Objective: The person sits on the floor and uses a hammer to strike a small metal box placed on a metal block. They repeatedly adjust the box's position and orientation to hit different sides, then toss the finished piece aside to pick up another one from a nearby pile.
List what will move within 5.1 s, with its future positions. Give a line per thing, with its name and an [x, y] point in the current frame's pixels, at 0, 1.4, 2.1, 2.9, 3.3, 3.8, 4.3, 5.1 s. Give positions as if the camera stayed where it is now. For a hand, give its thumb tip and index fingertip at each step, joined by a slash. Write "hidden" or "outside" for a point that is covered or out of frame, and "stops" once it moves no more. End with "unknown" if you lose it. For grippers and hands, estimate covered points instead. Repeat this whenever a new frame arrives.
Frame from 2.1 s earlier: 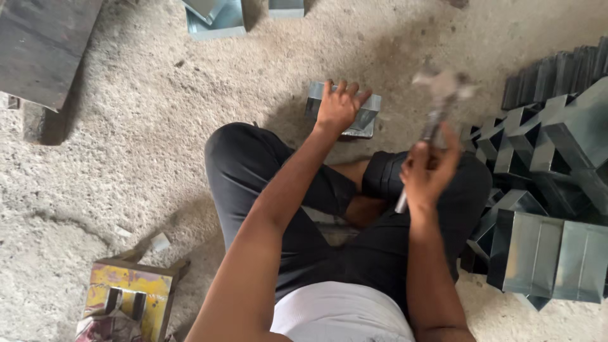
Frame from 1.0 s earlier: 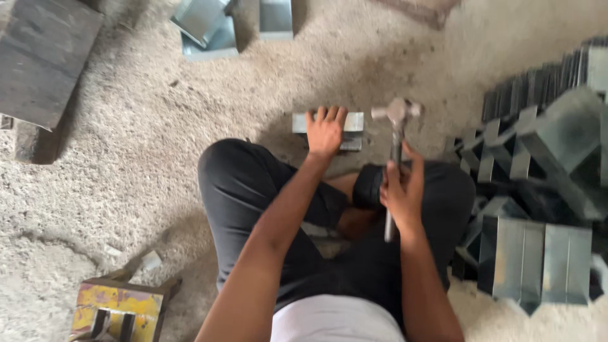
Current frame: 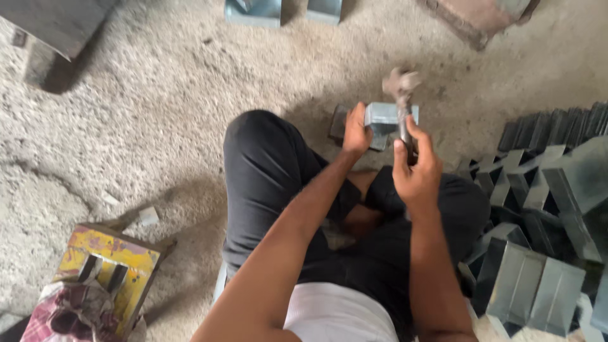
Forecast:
ball-peen hammer: [405, 119] [391, 163] [464, 162] [440, 171] [420, 159] [416, 156] [442, 148] [415, 165]
small sheet-metal box: [390, 120] [345, 94] [353, 128] [355, 121] [353, 123] [352, 123] [353, 124] [389, 106]
left hand: [365, 127]/[368, 114] [360, 108]/[367, 83] [377, 121]/[371, 120] [378, 114]/[370, 117] [378, 112]/[369, 113] [373, 115]/[368, 115] [376, 119]/[369, 120] [366, 102]/[364, 108]
right hand: [398, 140]/[407, 121] [387, 169]/[399, 158] [444, 188]/[465, 176] [420, 200]/[448, 185] [412, 168]/[424, 156] [409, 166]/[423, 151] [429, 164]/[445, 149] [402, 183]/[423, 163]

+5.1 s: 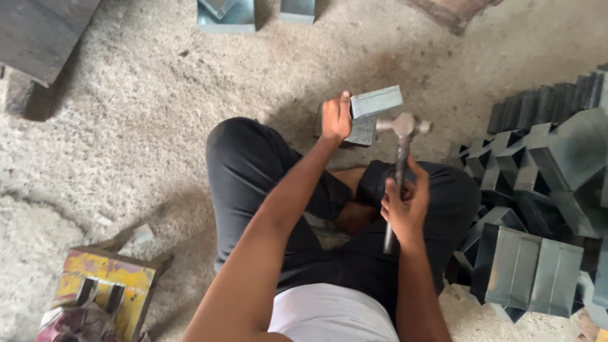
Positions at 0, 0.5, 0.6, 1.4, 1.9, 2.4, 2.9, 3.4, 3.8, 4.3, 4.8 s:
ball-peen hammer: [400, 163] [355, 134] [370, 152] [382, 154] [373, 175] [368, 161] [366, 158] [366, 156] [360, 157] [377, 164] [397, 150]
small sheet-metal box: [375, 103] [360, 88] [366, 104] [335, 121] outside outside stops
small sheet-metal box: hidden hidden hidden hidden hidden outside outside outside [598, 183] [371, 125] [355, 135]
left hand: [351, 100]/[350, 106] [334, 95]/[333, 86] [334, 93]/[332, 85] [318, 118]/[315, 112] [317, 60]/[291, 36] [555, 300]/outside outside outside [569, 202]/[570, 188] [353, 142]/[354, 138] [364, 129]/[368, 101]
right hand: [388, 183]/[408, 161] [353, 160]/[364, 143] [362, 165]/[375, 147] [372, 154]/[384, 145] [363, 171]/[377, 161] [358, 165]/[375, 154] [353, 166]/[370, 156] [353, 164]/[371, 154] [349, 161]/[367, 151] [369, 161]/[380, 154] [381, 158]/[406, 144]

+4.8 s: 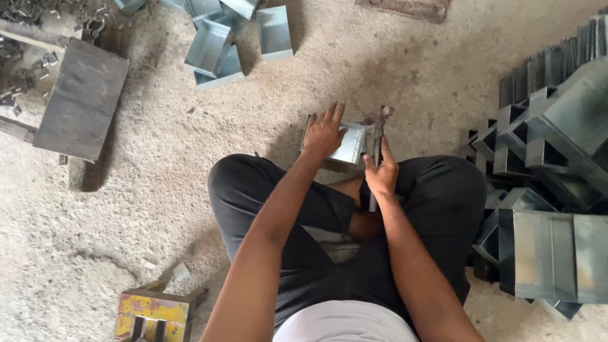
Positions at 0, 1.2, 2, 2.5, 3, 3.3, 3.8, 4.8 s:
ball-peen hammer: [377, 144] [430, 117] [381, 138] [380, 118] [337, 123] [338, 129] [376, 125] [443, 128]
small sheet-metal box: [334, 141] [322, 126] [321, 128] [349, 120] [348, 116] [349, 114] [326, 131] [322, 127]
left hand: [345, 133]/[341, 107] [336, 122]/[337, 113] [333, 117]/[335, 112] [334, 129]/[327, 113] [336, 129]/[329, 114] [337, 127]/[329, 109] [341, 122]/[342, 115] [349, 123]/[344, 123]
right hand: [365, 156]/[384, 137] [410, 144]/[438, 120] [374, 149]/[383, 122] [371, 156]/[388, 122] [338, 144]/[344, 115] [340, 148]/[343, 122] [373, 145]/[381, 117] [419, 158]/[451, 140]

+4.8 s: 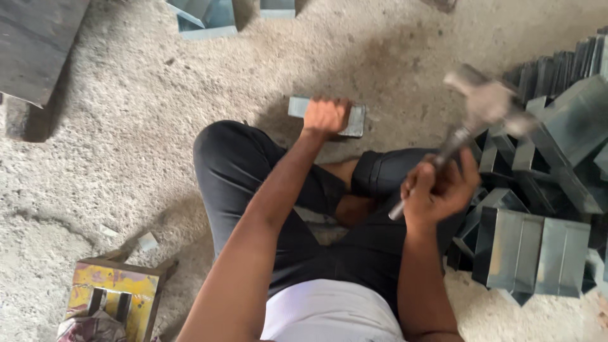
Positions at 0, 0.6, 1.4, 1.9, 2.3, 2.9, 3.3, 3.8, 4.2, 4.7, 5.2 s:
ball-peen hammer: [459, 140] [372, 142] [387, 137] [390, 142] [394, 132] [385, 156] [382, 151] [385, 128] [364, 134] [366, 136] [440, 120]
small sheet-metal box: [320, 110] [328, 101] [322, 110] [325, 113] [356, 94] [313, 105] [323, 126] [329, 131] [331, 134] [331, 130] [325, 109]
left hand: [347, 111]/[342, 109] [343, 131]/[338, 124] [348, 96]/[337, 102] [350, 93]/[336, 104] [329, 86]/[333, 101] [340, 104]/[338, 79] [330, 119]/[339, 99] [333, 114]/[348, 103] [336, 112]/[350, 102] [336, 110]/[348, 102] [338, 110]/[343, 99]
right hand: [427, 166]/[465, 153] [370, 154]/[384, 135] [382, 150]/[397, 124] [383, 159]/[397, 138] [382, 162]/[403, 142] [375, 167]/[388, 145] [373, 166]/[387, 142] [376, 154]/[387, 133] [366, 162]/[373, 138] [367, 163]/[375, 140] [414, 155]/[444, 132]

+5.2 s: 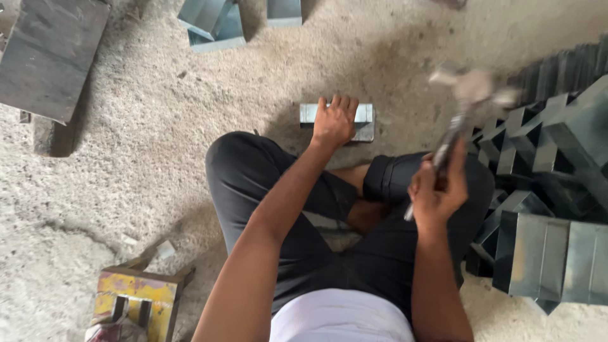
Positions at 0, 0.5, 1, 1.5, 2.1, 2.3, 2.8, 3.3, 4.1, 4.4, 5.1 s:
ball-peen hammer: [454, 128] [428, 119] [401, 132] [387, 143] [365, 127] [368, 117] [396, 118] [398, 132] [382, 141] [383, 149] [384, 138]
small sheet-metal box: [334, 116] [336, 114] [331, 119] [330, 113] [360, 100] [360, 104] [340, 106] [330, 119] [329, 112] [333, 109] [332, 103]
left hand: [348, 117]/[352, 106] [349, 110]/[349, 101] [346, 111]/[346, 105] [346, 111]/[347, 100] [337, 113]/[335, 97] [339, 113]/[332, 97] [343, 106]/[344, 90] [339, 104]/[341, 95] [338, 101]/[334, 87] [346, 145]/[347, 131] [349, 126]/[348, 120]
right hand: [428, 164]/[459, 140] [416, 153]/[433, 128] [398, 152]/[408, 131] [384, 159]/[397, 139] [365, 158]/[374, 130] [367, 148]/[375, 121] [392, 147]/[407, 122] [395, 144]/[401, 125] [382, 161]/[390, 143] [381, 162]/[381, 151] [386, 161]/[394, 142]

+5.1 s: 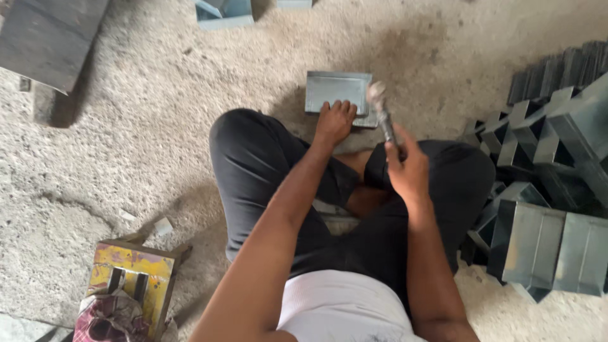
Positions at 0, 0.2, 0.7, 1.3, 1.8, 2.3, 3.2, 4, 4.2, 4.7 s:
ball-peen hammer: [387, 125] [445, 121] [404, 141] [424, 144] [375, 133] [389, 156] [375, 157] [369, 148] [369, 145] [373, 163]
small sheet-metal box: [337, 94] [339, 106] [335, 109] [370, 94] [373, 100] [331, 114] outside outside stops
small sheet-metal box: hidden hidden hidden hidden hidden hidden hidden outside outside [399, 75]
left hand: [353, 118]/[352, 112] [359, 99]/[351, 105] [360, 92]/[348, 101] [339, 92]/[341, 108] [342, 101]/[341, 92] [351, 134]/[354, 121] [319, 73]/[284, 45] outside outside [423, 102]/[413, 89]
right hand: [388, 148]/[397, 131] [437, 156]/[454, 135] [398, 158]/[407, 142] [402, 175]/[415, 158] [376, 160]/[384, 143] [381, 162]/[392, 151] [364, 161]/[376, 153] [359, 154]/[377, 145] [360, 154]/[373, 144] [368, 154]/[368, 153]

